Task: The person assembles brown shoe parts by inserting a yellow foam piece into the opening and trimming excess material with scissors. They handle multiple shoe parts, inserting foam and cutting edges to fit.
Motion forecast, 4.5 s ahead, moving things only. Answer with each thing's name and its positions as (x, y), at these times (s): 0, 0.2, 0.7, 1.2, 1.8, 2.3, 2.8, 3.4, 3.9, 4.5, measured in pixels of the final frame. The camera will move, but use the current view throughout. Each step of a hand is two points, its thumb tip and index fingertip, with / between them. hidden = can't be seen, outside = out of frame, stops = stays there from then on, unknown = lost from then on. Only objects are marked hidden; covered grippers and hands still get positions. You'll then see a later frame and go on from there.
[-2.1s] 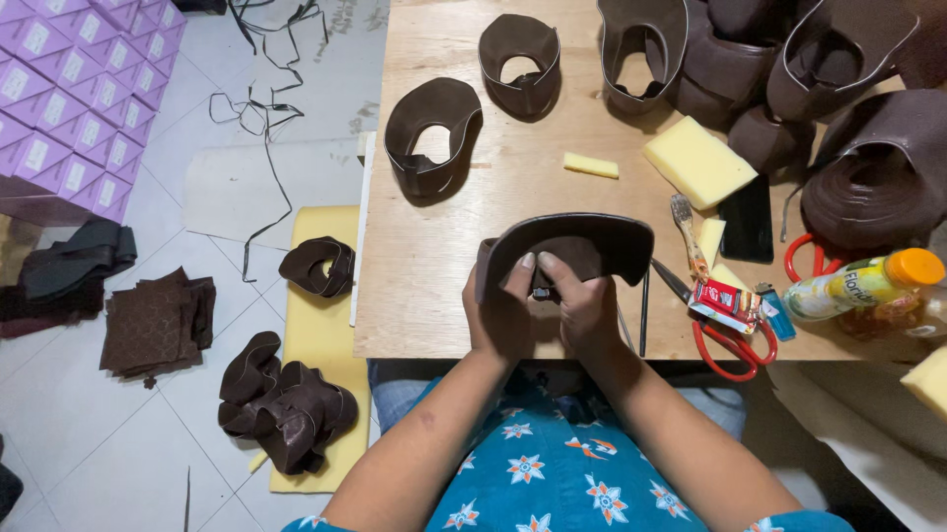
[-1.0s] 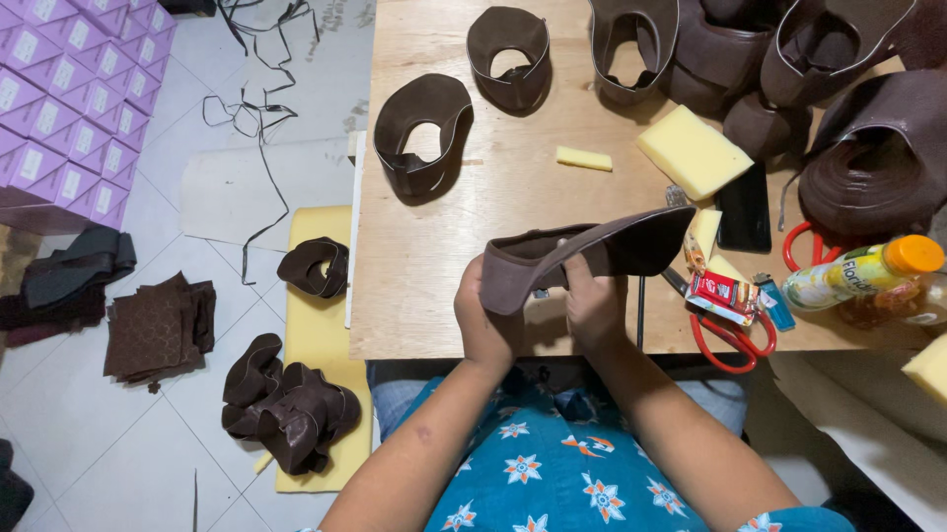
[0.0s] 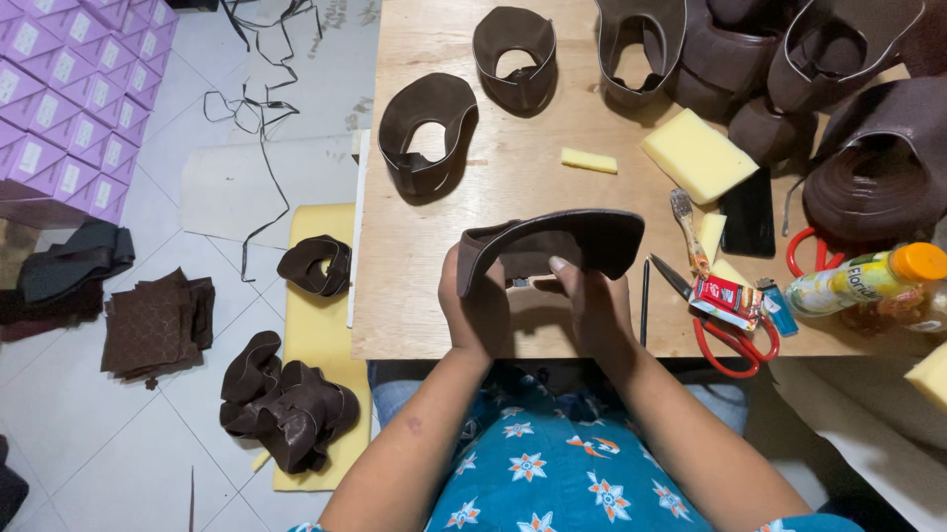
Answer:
brown leather shoe upper: (550, 248) (559, 262) (557, 262) (561, 239) (566, 252) (585, 248) (576, 240) (573, 240) (558, 252) (558, 270)
left hand: (492, 258)/(492, 242) (517, 259)/(512, 250) (529, 260)/(530, 258) (521, 260)/(520, 252) (521, 266)/(531, 266) (524, 266)/(524, 251) (527, 264)/(523, 260) (533, 267)/(533, 260) (521, 262)/(527, 252) (529, 267)/(528, 246)
right hand: (559, 260)/(547, 246) (567, 261)/(553, 256) (570, 260)/(559, 261) (556, 259)/(567, 242) (559, 255)/(556, 247) (557, 261)/(552, 250) (544, 269)/(540, 271) (543, 266)/(535, 278) (568, 266)/(566, 270) (559, 264)/(561, 247)

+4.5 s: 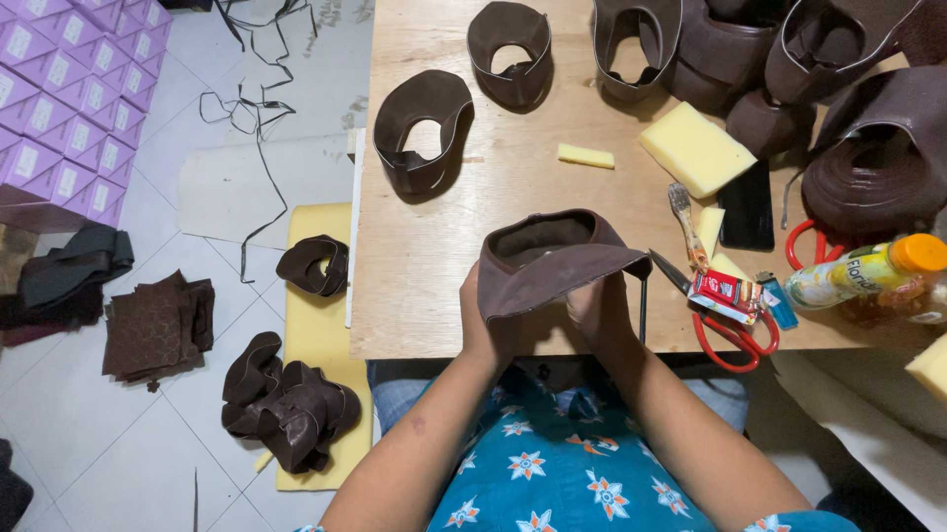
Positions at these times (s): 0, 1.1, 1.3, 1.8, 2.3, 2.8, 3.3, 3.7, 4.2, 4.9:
brown leather shoe upper: (556, 266) (558, 269) (560, 272) (538, 232) (555, 214) (544, 280) (541, 287) (516, 250) (528, 213) (551, 229)
left hand: (526, 264)/(525, 243) (524, 279)/(529, 272) (522, 279)/(527, 277) (502, 270)/(510, 280) (516, 266)/(529, 306) (515, 256)/(555, 256) (520, 254)/(565, 254) (467, 242)/(513, 227) (516, 275)/(535, 289) (525, 275)/(542, 287)
right hand: (557, 260)/(558, 243) (541, 304)/(534, 285) (551, 280)/(556, 257) (578, 265)/(567, 250) (589, 248)/(579, 221) (635, 207)/(582, 230) (681, 228)/(591, 243) (621, 231)/(595, 279) (599, 255)/(577, 275) (572, 293)/(556, 277)

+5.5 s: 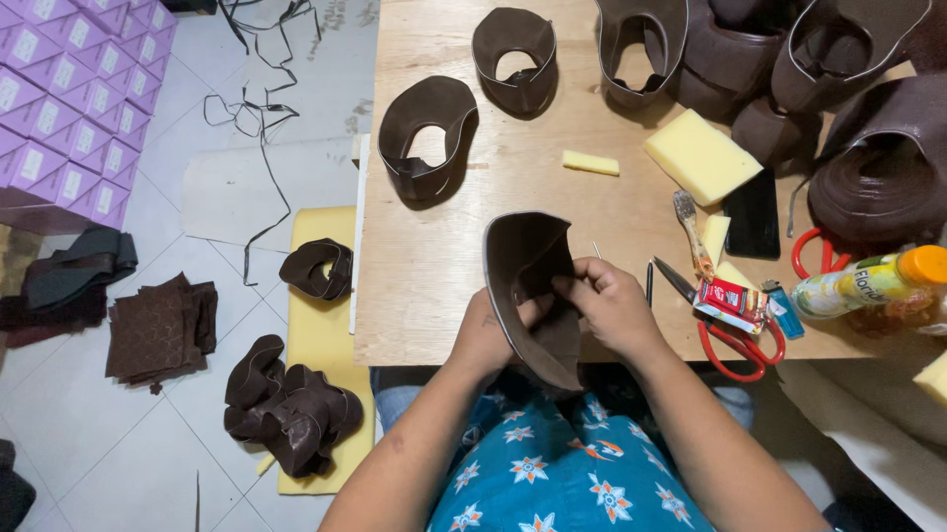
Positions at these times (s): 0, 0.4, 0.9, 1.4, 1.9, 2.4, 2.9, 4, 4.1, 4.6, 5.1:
brown leather shoe upper: (530, 293) (540, 315) (548, 244) (553, 256) (574, 319) (560, 244) (558, 246) (576, 259) (568, 255) (530, 261) (511, 257)
red-handled scissors: (718, 321) (718, 321) (718, 321) (726, 320) (678, 323) (845, 317) (709, 342) hidden hidden hidden (607, 328)
left hand: (543, 303)/(541, 281) (536, 298)/(534, 292) (499, 282)/(501, 276) (503, 275)/(499, 262) (500, 274)/(494, 249) (526, 272)/(531, 232) (550, 270)/(498, 222) (567, 318)/(581, 271) (574, 314)/(581, 272) (545, 278)/(547, 258) (508, 246)/(504, 221)
right hand: (563, 281)/(558, 278) (579, 291)/(567, 273) (664, 324)/(665, 319) (734, 350)/(748, 326) (675, 361)/(666, 354) (641, 348)/(632, 318) (601, 389)/(608, 343) (631, 323)/(663, 285) (616, 315)/(655, 281) (606, 336)/(614, 300) (602, 364)/(591, 349)

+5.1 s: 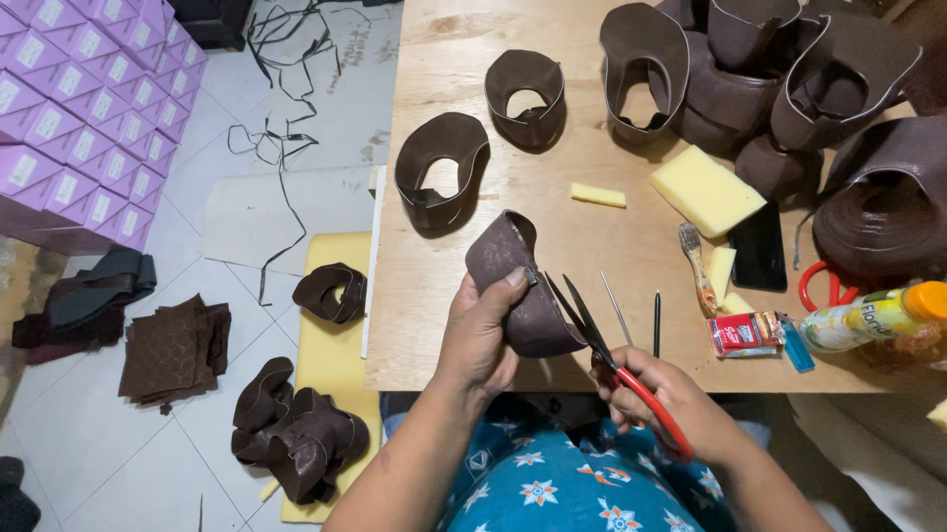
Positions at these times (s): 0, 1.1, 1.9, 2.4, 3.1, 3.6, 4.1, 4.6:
brown leather shoe upper: (521, 287) (519, 286) (525, 285) (534, 296) stops
red-handled scissors: (610, 362) (598, 377) (598, 382) (600, 379) (600, 379) (605, 384) (604, 382) (601, 376)
left hand: (518, 276)/(515, 252) (506, 273)/(491, 246) (507, 274)/(494, 246) (523, 286)/(515, 258) (529, 291)/(522, 262) (537, 294)/(529, 262) (545, 300)/(533, 265) (543, 303)/(529, 266)
right hand: (611, 394)/(599, 378) (609, 407)/(596, 412) (614, 406)/(593, 416) (605, 406)/(590, 407) (607, 404)/(591, 405) (615, 404)/(594, 412) (600, 409)/(592, 408) (605, 396)/(590, 399)

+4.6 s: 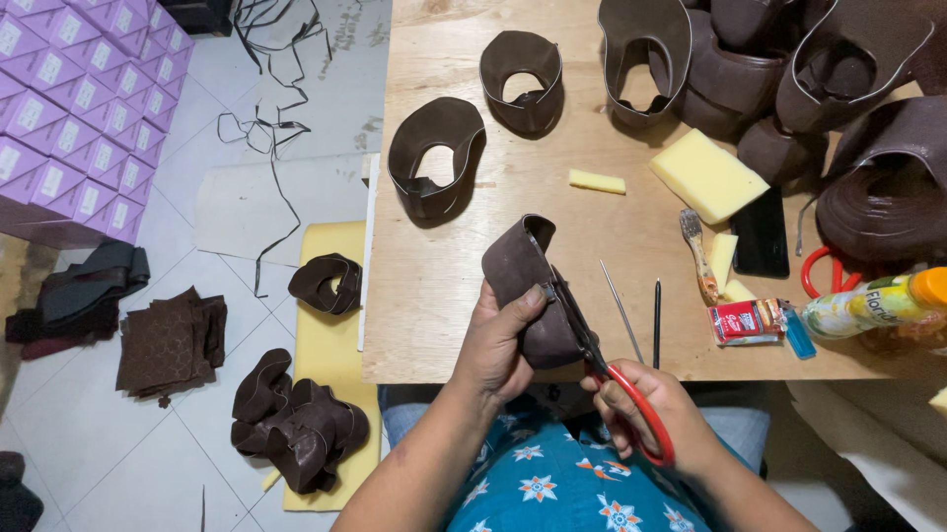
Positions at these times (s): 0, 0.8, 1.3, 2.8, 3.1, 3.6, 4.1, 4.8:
brown leather shoe upper: (534, 293) (547, 311) (549, 312) (551, 326) (553, 326) (536, 297) (530, 294) (555, 284)
red-handled scissors: (601, 365) (608, 367) (609, 365) (611, 374) (610, 374) (623, 348) (606, 357) (648, 312)
left hand: (541, 293)/(527, 255) (551, 296)/(540, 258) (553, 296)/(544, 259) (547, 308)/(545, 271) (553, 306)/(550, 270) (548, 303)/(541, 267) (552, 301)/(543, 269) (575, 342)/(573, 280)
right hand: (604, 386)/(590, 389) (607, 379)/(589, 387) (606, 376)/(599, 395) (601, 385)/(595, 388) (600, 386)/(595, 388) (616, 380)/(605, 351) (602, 386)/(597, 371) (614, 359)/(629, 320)

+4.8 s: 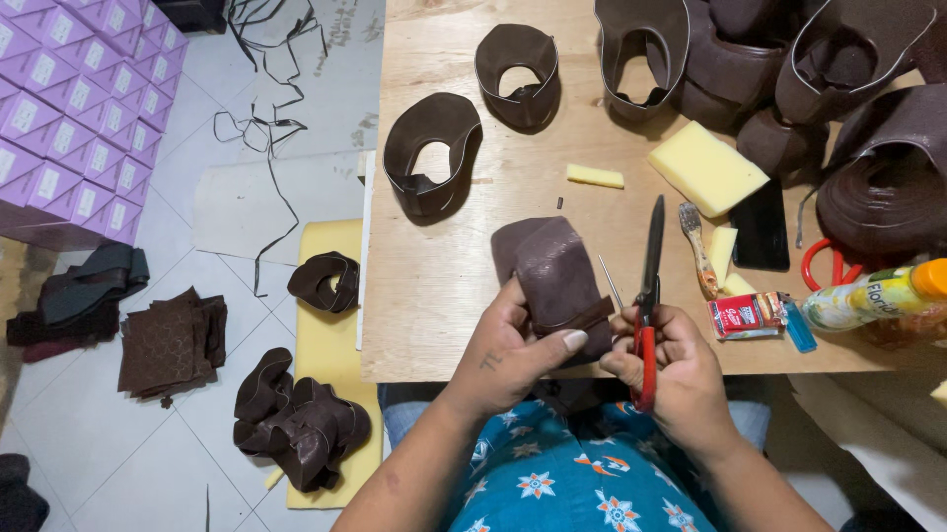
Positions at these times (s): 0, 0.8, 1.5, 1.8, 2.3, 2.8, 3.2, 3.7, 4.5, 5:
brown leather shoe upper: (552, 281) (531, 249) (510, 263) (503, 258) (510, 278) (507, 284) (524, 229) (563, 251) (605, 275) (617, 277)
red-handled scissors: (647, 307) (620, 304) (640, 291) (603, 348) (590, 334) (591, 329) (618, 296) (636, 312) (669, 321) (669, 321)
left hand: (573, 339)/(571, 276) (544, 320)/(543, 274) (521, 295)/(528, 261) (518, 293)/(522, 256) (534, 305)/(528, 262) (536, 303)/(526, 258) (539, 316)/(538, 291) (528, 338)/(547, 305) (546, 298)/(548, 290) (534, 311)/(540, 283)
right hand: (613, 355)/(628, 315) (625, 331)/(648, 314) (629, 318)/(623, 308) (607, 377)/(590, 360) (595, 361)/(583, 353) (604, 360)/(593, 347) (624, 324)/(647, 305) (643, 298)/(641, 292) (583, 304)/(594, 290) (608, 295)/(606, 285)

